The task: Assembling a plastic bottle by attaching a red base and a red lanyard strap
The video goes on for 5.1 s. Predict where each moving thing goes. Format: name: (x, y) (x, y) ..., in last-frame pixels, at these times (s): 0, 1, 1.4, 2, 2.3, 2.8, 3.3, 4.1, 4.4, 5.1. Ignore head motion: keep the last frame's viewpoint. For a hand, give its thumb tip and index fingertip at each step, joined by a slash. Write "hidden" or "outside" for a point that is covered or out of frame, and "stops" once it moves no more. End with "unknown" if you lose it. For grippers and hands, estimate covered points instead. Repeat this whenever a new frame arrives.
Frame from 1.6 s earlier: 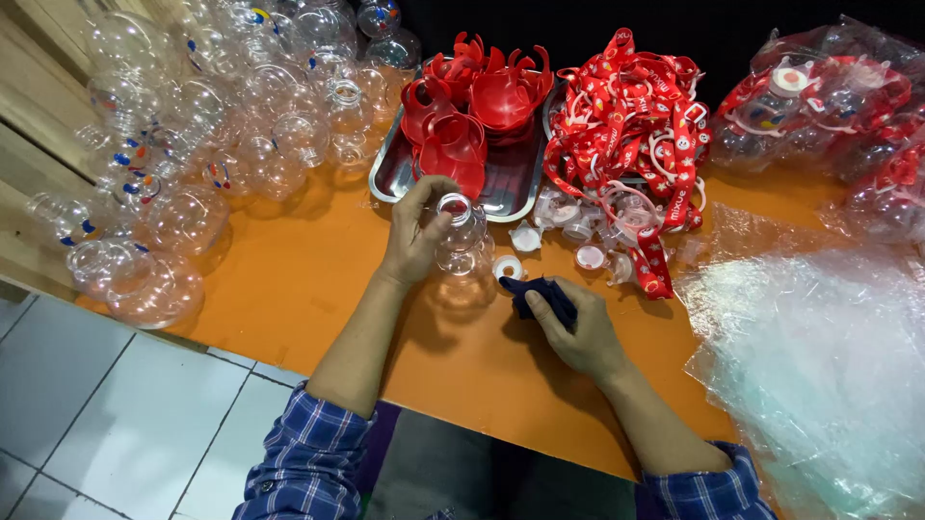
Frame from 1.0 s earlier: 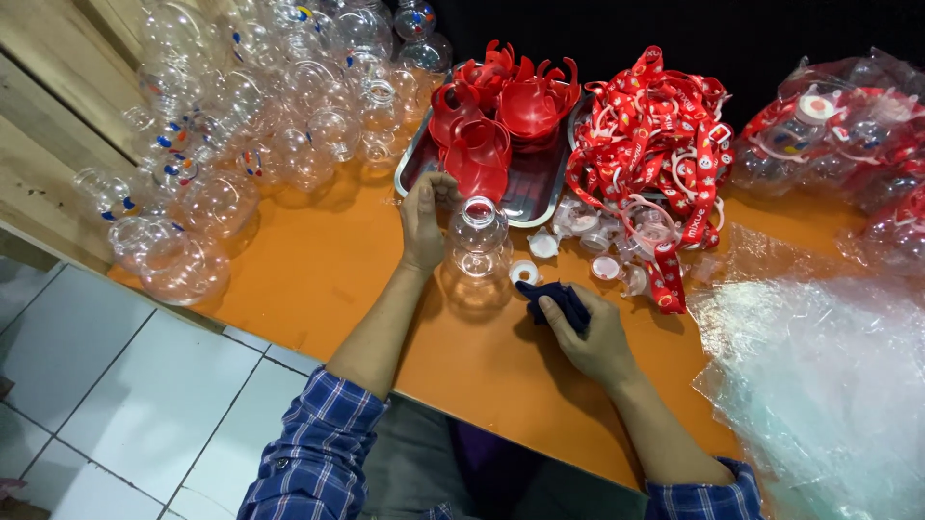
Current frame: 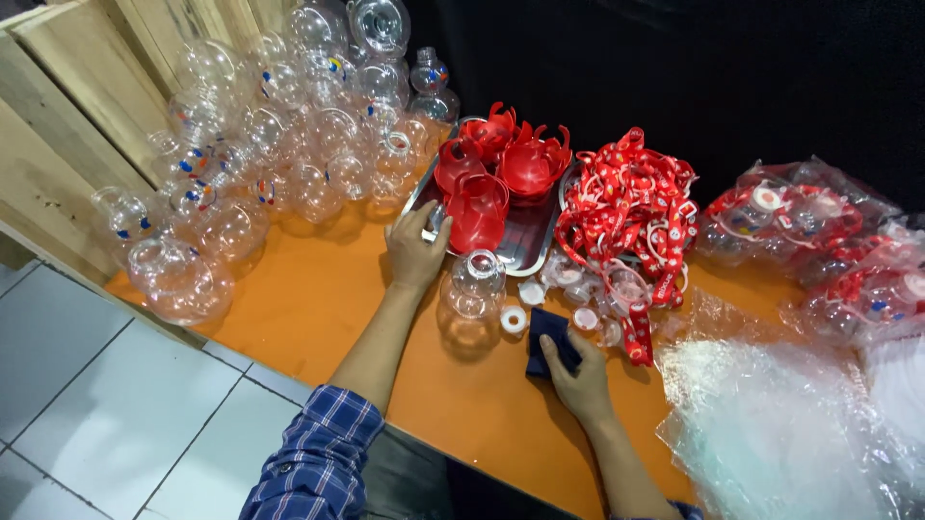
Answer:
red plastic bottle base: (476, 221) (513, 343) (572, 383) (565, 402) (567, 402) (572, 402) (572, 399) (572, 403) (570, 381) (563, 389)
dark blue cloth: (549, 341) (595, 361) (618, 402) (604, 397) (571, 373) (595, 378) (598, 380) (600, 378) (572, 395) (582, 376)
left hand: (451, 218)/(437, 204) (482, 322)/(494, 303) (573, 429)/(582, 451) (552, 388)/(570, 389) (546, 396)/(557, 420) (563, 403)/(574, 423) (556, 404)/(567, 425) (558, 407)/(568, 428) (538, 413)/(550, 428) (547, 396)/(573, 389)
right hand: (545, 335)/(550, 358) (607, 379)/(587, 380) (608, 409)/(605, 383) (601, 400)/(602, 386) (563, 397)/(556, 362) (604, 388)/(590, 368) (603, 393)/(588, 368) (606, 388)/(587, 370) (546, 422)/(559, 381) (568, 401)/(564, 363)

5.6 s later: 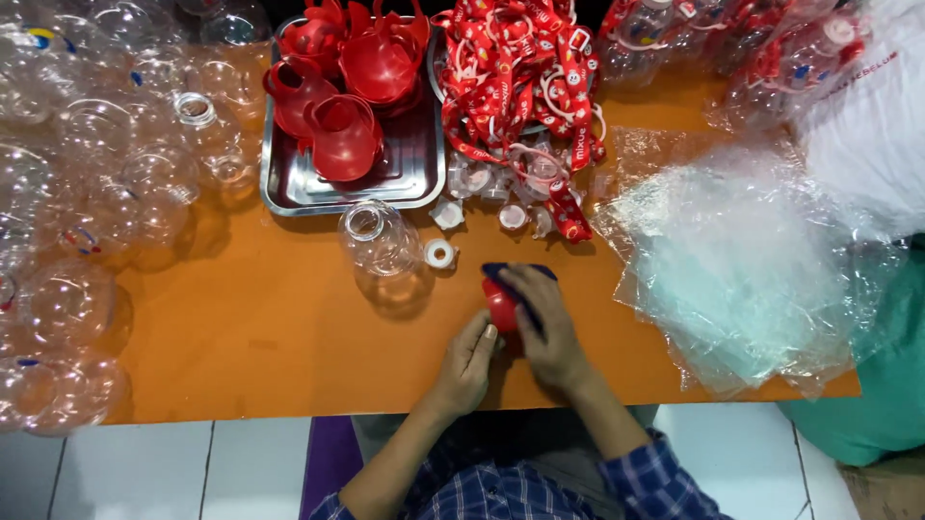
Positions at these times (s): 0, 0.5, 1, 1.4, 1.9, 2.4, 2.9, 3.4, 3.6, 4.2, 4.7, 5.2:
red plastic bottle base: (500, 306) (532, 319) (497, 363) (482, 352) (488, 364) (499, 362) (506, 357) (500, 357) (496, 355) (492, 334) (477, 335) (474, 336)
dark blue cloth: (520, 289) (576, 333) (506, 344) (495, 344) (493, 338) (503, 317) (519, 315) (532, 331) (522, 339) (492, 358) (492, 352) (506, 332)
left hand: (485, 330)/(511, 325) (488, 313)/(501, 297) (493, 314)/(515, 302) (480, 302)/(513, 296) (478, 303)/(501, 304) (477, 310)/(502, 309) (483, 309)/(506, 300) (480, 309)/(507, 296) (477, 309)/(505, 295) (475, 308)/(506, 301) (455, 312)/(498, 303) (458, 310)/(502, 304)
right hand: (521, 306)/(502, 272) (566, 323)/(566, 307) (518, 357)/(494, 320) (481, 338)/(476, 322) (486, 343)/(485, 329) (500, 309)/(507, 314) (524, 316)/(531, 320) (533, 337)/(548, 331) (525, 358)/(525, 327) (483, 372)/(472, 343) (457, 424)/(466, 381) (458, 396)/(475, 342)

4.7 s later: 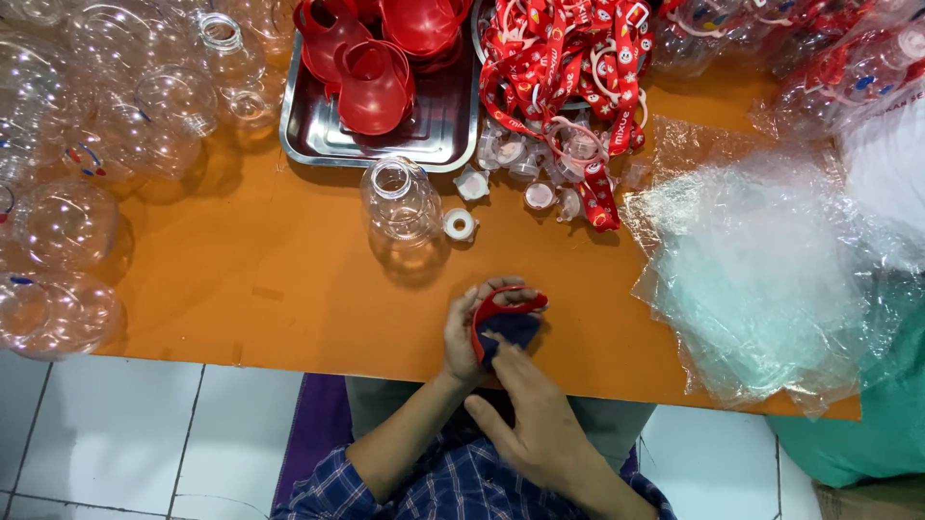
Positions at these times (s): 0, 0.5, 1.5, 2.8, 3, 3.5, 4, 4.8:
red plastic bottle base: (494, 313) (490, 314) (496, 335) (500, 319) (501, 316) (548, 297) (531, 280) (525, 303)
dark blue cloth: (510, 332) (527, 314) (506, 318) (506, 359) (517, 349) (602, 318) (588, 307) (523, 280)
left hand: (475, 287)/(521, 283) (476, 286)/(522, 285) (485, 289)/(518, 271) (487, 289)/(519, 284) (487, 286)/(525, 273) (508, 289)/(523, 278) (515, 290)/(537, 279) (532, 332)/(525, 336)
right hand: (469, 400)/(479, 358) (471, 373)/(492, 320) (500, 320)/(488, 303) (482, 376)/(494, 359) (494, 366)/(495, 345) (570, 325)/(583, 295) (585, 308)/(598, 287) (537, 300)/(519, 256)

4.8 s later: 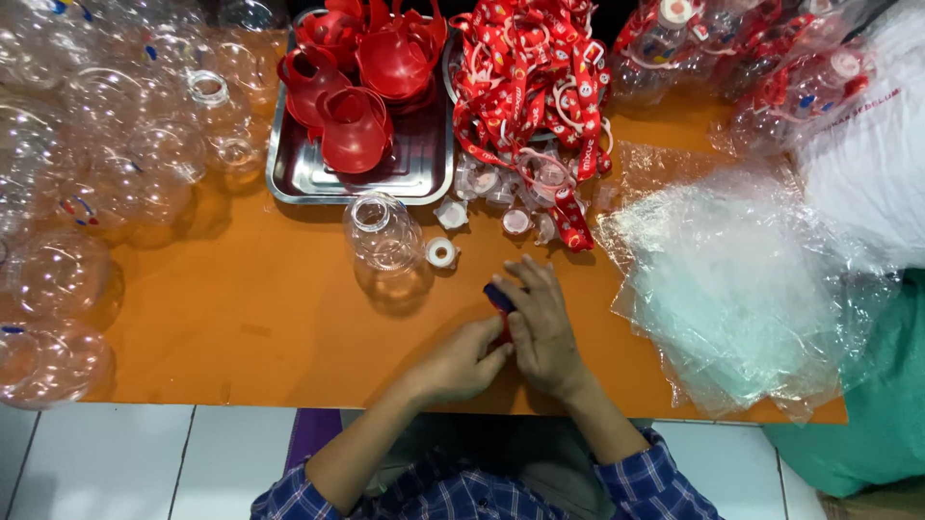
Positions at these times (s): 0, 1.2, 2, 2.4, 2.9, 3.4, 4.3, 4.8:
red plastic bottle base: (504, 321) (494, 308) (507, 267) (507, 232) (503, 250) (499, 269) (495, 268) (513, 240)
dark blue cloth: (499, 298) (519, 292) (597, 243) (505, 257) (486, 248) (513, 242) (509, 251) (517, 263)
left hand: (513, 348)/(507, 353) (490, 337)/(510, 323) (482, 251)/(495, 261) (486, 251)/(497, 249) (483, 238)/(486, 252) (489, 237)/(491, 251) (484, 235)/(496, 247) (508, 294)/(520, 276)
right hand: (513, 315)/(494, 275) (534, 310)/(531, 272) (609, 253)/(597, 252) (508, 289)/(502, 251) (498, 275)/(492, 234) (515, 263)/(507, 242) (513, 266)/(509, 244) (526, 275)/(511, 267)

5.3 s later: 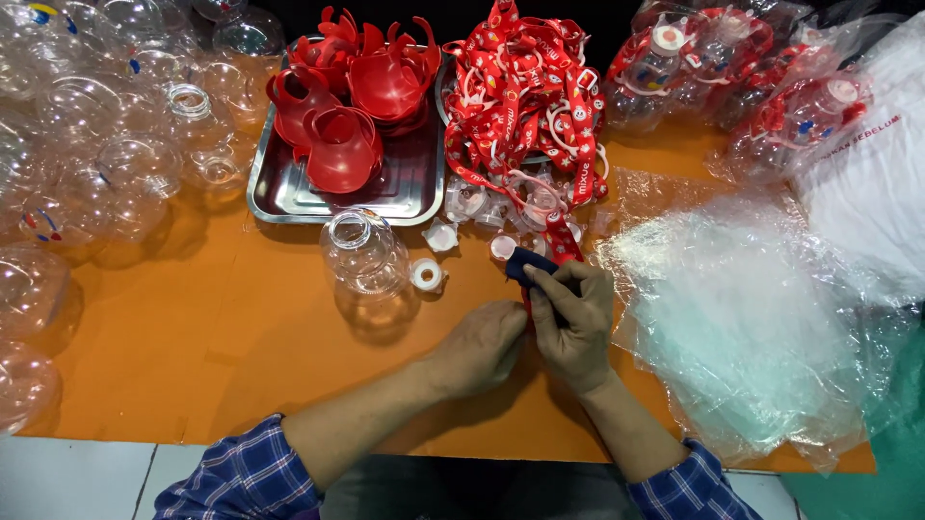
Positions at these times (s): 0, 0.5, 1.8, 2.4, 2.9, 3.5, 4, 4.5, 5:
red plastic bottle base: (528, 300) (509, 303) (529, 300) (521, 312) (514, 303) (500, 306) (483, 280) (491, 288) (501, 269)
dark blue cloth: (532, 269) (528, 275) (581, 285) (536, 318) (527, 314) (512, 318) (485, 304) (508, 280) (495, 306)
left hand: (522, 336)/(518, 336) (509, 311)/(528, 287) (492, 300)/(506, 277) (490, 293)/(519, 273) (491, 278)/(513, 281) (493, 265)/(516, 268) (464, 251)/(492, 262) (476, 250)/(498, 252) (470, 255)/(490, 260)
right hand: (539, 289)/(528, 267) (536, 297)/(521, 271) (581, 271)/(554, 297) (507, 303)/(507, 296) (535, 287)/(548, 282) (523, 330)/(516, 294) (482, 312)/(474, 289) (519, 294)/(516, 273) (491, 332)/(478, 296)

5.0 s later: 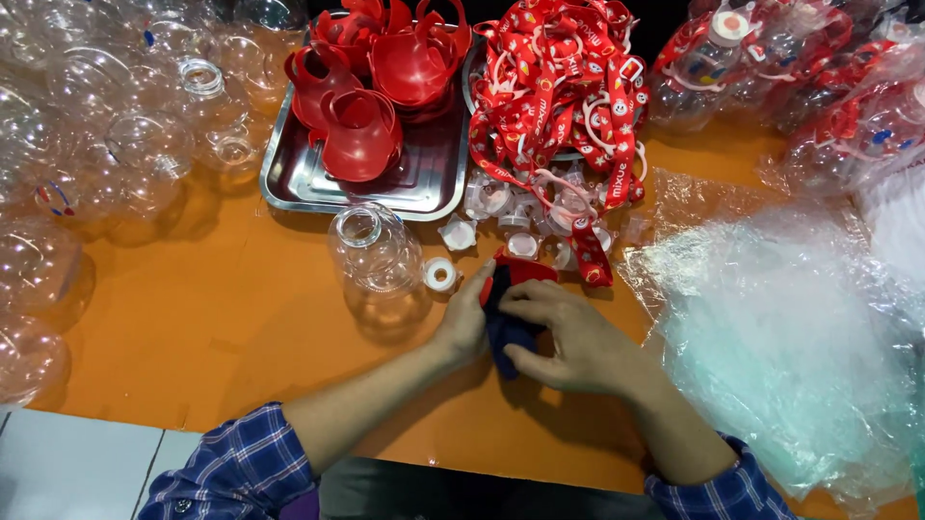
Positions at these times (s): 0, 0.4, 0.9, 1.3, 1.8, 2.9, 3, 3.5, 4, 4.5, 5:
red plastic bottle base: (519, 277) (524, 281) (502, 288) (508, 276) (515, 319) (514, 306) (516, 304) (516, 286) (519, 301) stops
dark blue cloth: (509, 324) (517, 328) (517, 299) (512, 306) (535, 271) (535, 263) (542, 263) (525, 294) (542, 250) (532, 248) (534, 255)
left hand: (486, 260)/(508, 266) (498, 257)/(520, 265) (500, 256)/(527, 266) (505, 267)/(517, 277) (504, 259)/(527, 268) (494, 262)/(520, 259) (494, 264)/(519, 256) (495, 257)/(522, 246) (489, 260)/(517, 255) stops
right hand: (502, 352)/(491, 311) (514, 338)/(505, 332) (500, 304)/(498, 293) (498, 303)/(497, 296) (516, 284)/(514, 271) (532, 289)/(534, 254) (543, 287)/(545, 251) (524, 311)/(517, 302) (568, 285)/(553, 247) (558, 268)/(544, 244) (570, 292)/(572, 256)

